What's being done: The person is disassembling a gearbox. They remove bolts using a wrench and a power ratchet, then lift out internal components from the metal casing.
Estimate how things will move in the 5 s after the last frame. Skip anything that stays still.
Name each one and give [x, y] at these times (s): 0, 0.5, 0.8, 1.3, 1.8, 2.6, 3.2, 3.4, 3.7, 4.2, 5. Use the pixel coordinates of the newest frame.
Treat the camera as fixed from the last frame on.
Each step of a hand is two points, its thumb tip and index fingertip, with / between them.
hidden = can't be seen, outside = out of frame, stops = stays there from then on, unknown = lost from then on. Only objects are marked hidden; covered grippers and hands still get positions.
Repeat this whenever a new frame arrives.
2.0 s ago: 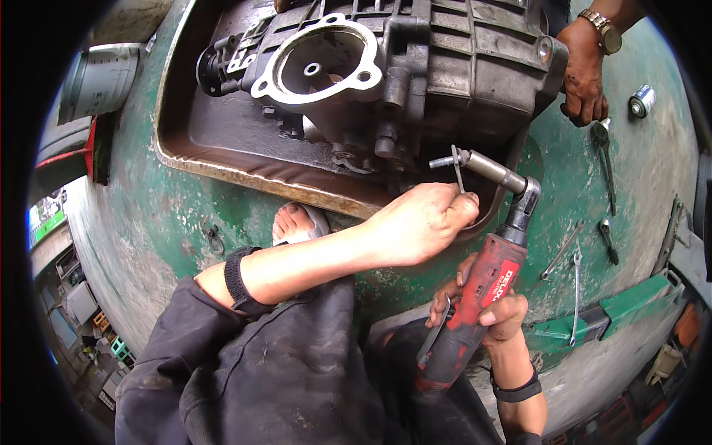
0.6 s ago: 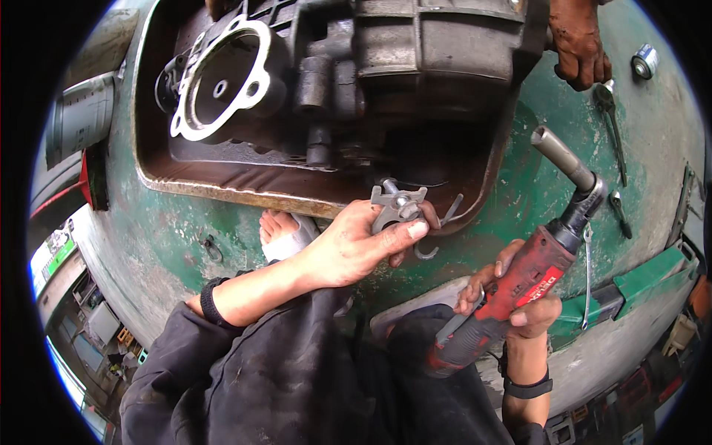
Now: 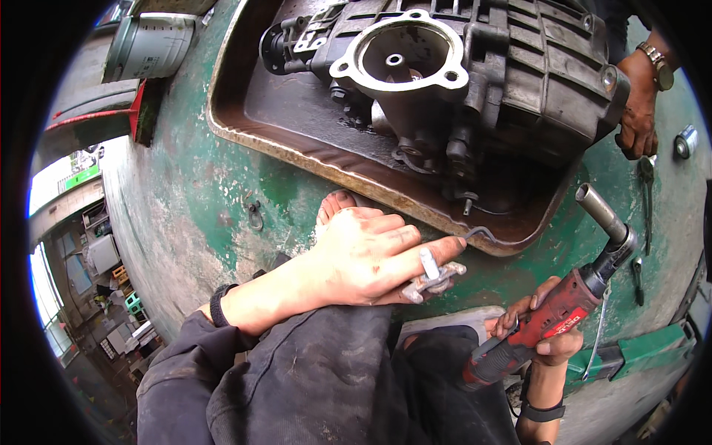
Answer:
red and black cordless power ratchet: [553, 315] [553, 320] [550, 319] [553, 324] [558, 314] [550, 325] [527, 300] [582, 311] [654, 263] [596, 91] [620, 96]
metal hook bracket with bolt: [434, 278] [433, 303] [401, 314] [260, 250] [258, 244] [241, 218] hidden hidden hidden hidden hidden
left hand: [430, 279]/[457, 238] [432, 304]/[471, 261] [422, 319]/[466, 273] [264, 246]/[258, 264] [260, 242]/[256, 257] [235, 217]/[233, 232] [351, 193]/[346, 185] [367, 148]/[364, 147] [409, 63]/[401, 42] [495, 89]/[494, 56] outside
right hand: [542, 351]/[540, 295] [540, 356]/[540, 301] [537, 357]/[537, 301] [546, 349]/[548, 299] [540, 346]/[544, 296] [531, 364]/[535, 306] [525, 334]/[505, 289] [568, 359]/[556, 295] [657, 300]/[616, 227] [592, 16]/[552, 34] [596, 23]/[563, 59]

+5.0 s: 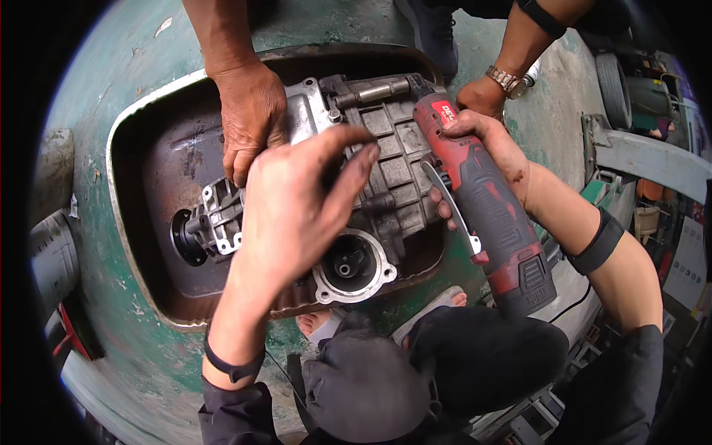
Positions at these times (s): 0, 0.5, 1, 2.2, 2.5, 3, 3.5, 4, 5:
red and black cordless power ratchet: [473, 184] [487, 178] [470, 197] [455, 206] [454, 205] [450, 203] [454, 205] [446, 175] [451, 201]
left hand: [362, 166]/[355, 156] [383, 87]/[365, 80] [366, 88]/[363, 79] [332, 88]/[334, 81] [334, 88]/[339, 81] [331, 82]/[320, 74] [330, 82]/[322, 75] [359, 82]/[359, 74] [345, 90]/[333, 81]
right hand: [446, 122]/[423, 166] [448, 86]/[414, 126] [457, 138]/[413, 163] [440, 152]/[411, 181] [441, 151]/[410, 184] [442, 150]/[411, 186] [446, 152]/[413, 185] [448, 143]/[428, 157] [446, 156]/[416, 189]

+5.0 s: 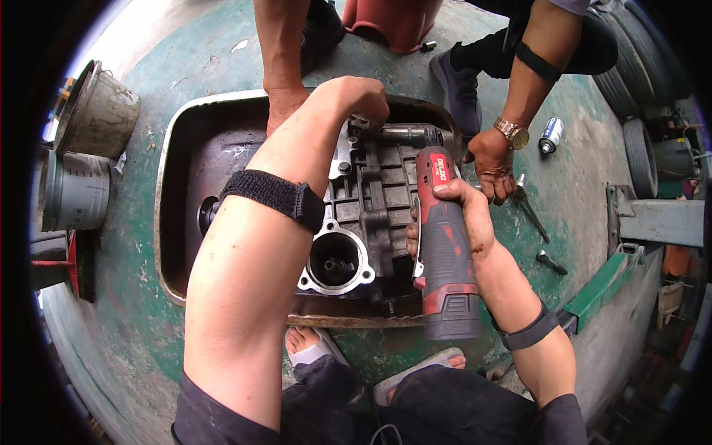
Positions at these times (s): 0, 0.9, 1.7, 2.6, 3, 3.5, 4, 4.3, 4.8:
red and black cordless power ratchet: [444, 228] [442, 235] [450, 231] [441, 236] [443, 240] [434, 239] [444, 236] [442, 236] [474, 213]
left hand: [370, 129]/[364, 122] [369, 133]/[360, 119] [369, 135]/[367, 129] [378, 140]/[375, 130] [398, 126]/[400, 117] [436, 130]/[417, 124] [390, 123]/[374, 120] [387, 127]/[382, 124] [387, 144]/[386, 131]
right hand: [441, 184]/[413, 214] [446, 185]/[397, 202] [442, 188]/[409, 193] [433, 199]/[409, 202] [450, 181]/[421, 199] [433, 188]/[412, 205] [428, 202]/[403, 219] [429, 207]/[404, 219] [449, 148]/[421, 161]

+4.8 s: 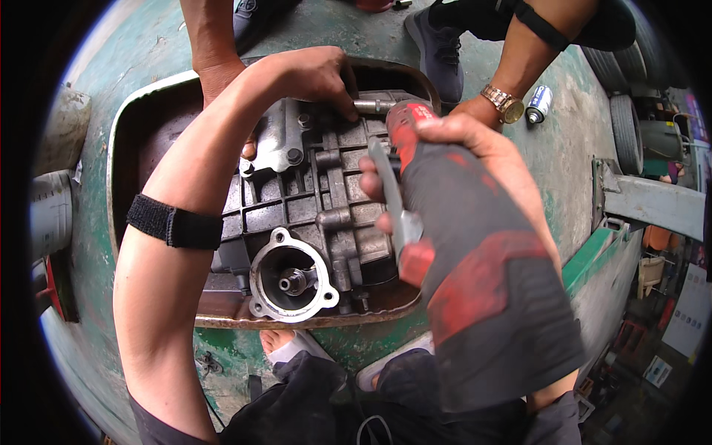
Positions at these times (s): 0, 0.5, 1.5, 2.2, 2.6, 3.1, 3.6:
red and black cordless power ratchet: [462, 217] [510, 132] [385, 32] [394, 59] [310, 111] [310, 154] [311, 108]
left hand: [349, 118]/[348, 101] [334, 111]/[337, 92] [380, 67]/[383, 13] [471, 32]/outside [389, 150]/[388, 16] [397, 190]/[391, 31] [397, 153]/outside
right hand: [430, 129]/[390, 146] [468, 70]/[402, 103] [418, 117]/[414, 95] [402, 116]/[400, 93] [397, 128]/[386, 92] [390, 117]/[394, 105] [397, 112]/[398, 101]

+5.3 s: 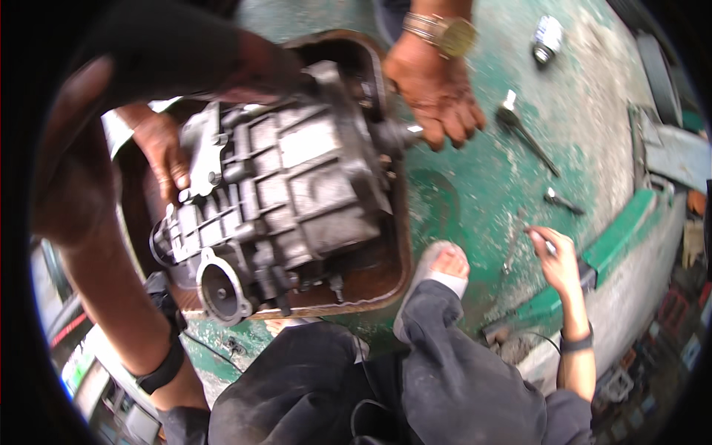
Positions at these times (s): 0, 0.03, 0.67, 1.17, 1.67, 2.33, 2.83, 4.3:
red and black cordless power ratchet: [195, 56] [192, 56] [183, 110] [192, 83] [180, 102] [170, 122] [167, 152] [190, 100]
large silver combination wrench: [551, 247] [561, 252] [415, 27] [239, 60] [434, 189] [359, 199] [369, 62] [325, 214]

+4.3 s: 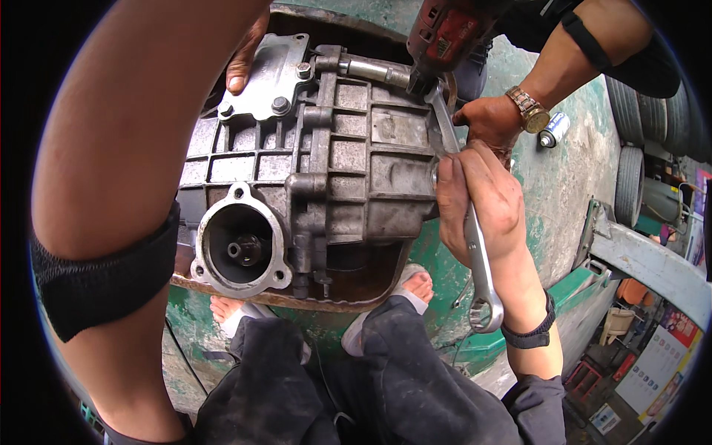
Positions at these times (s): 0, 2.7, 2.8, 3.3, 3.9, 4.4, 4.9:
red and black cordless power ratchet: [447, 31] [455, 42] [463, 44] [489, 32] [455, 9] [447, 5] outside
large silver combination wrench: [464, 200] [548, 287] [514, 265] [476, 280] stops
left hand: [568, 2]/outside outside outside outside [338, 96]/[318, 47] [336, 100]/[317, 61] [346, 106]/[317, 66]
right hand: [442, 166]/[452, 177] [541, 248]/[527, 264] [500, 267]/[506, 283] [487, 223]/[496, 199] [393, 87]/[384, 65] [392, 83]/[389, 72] [401, 88]/[390, 71]

